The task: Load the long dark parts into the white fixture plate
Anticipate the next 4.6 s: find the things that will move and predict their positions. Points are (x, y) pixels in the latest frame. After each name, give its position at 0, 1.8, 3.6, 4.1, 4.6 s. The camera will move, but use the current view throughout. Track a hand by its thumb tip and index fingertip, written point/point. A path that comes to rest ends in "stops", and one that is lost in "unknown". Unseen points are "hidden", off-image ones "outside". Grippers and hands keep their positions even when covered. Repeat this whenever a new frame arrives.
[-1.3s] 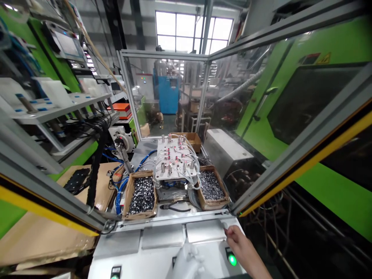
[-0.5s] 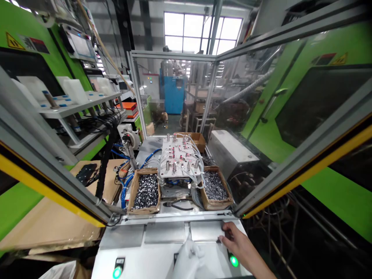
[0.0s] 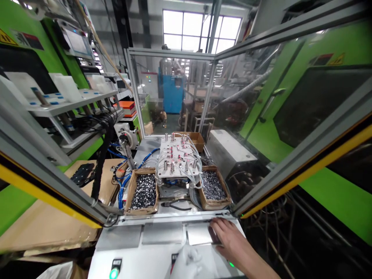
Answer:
left hand: (203, 269)/(193, 259) (137, 269)/(139, 266) unknown
right hand: (222, 244)/(209, 227) (169, 245)/(167, 226) (217, 241)/(202, 228) (218, 244)/(200, 223) (198, 241)/(183, 216)

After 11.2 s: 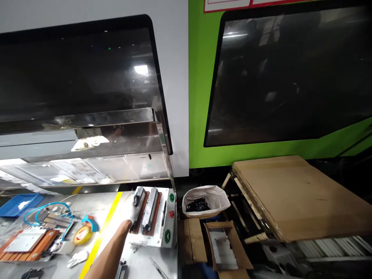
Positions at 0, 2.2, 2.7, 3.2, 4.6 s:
thin metal hand tool: (159, 270) outside (174, 253) (141, 202) hidden

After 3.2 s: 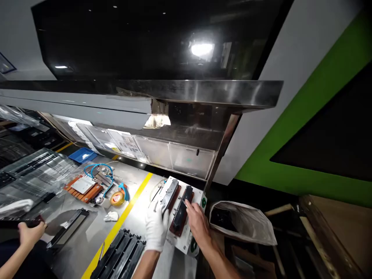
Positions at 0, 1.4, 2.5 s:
left hand: (167, 213)/(164, 207) (168, 203)/(164, 195) (163, 212)/(165, 205)
right hand: (191, 211)/(186, 201) (181, 200)/(173, 191) (172, 210)/(166, 208)

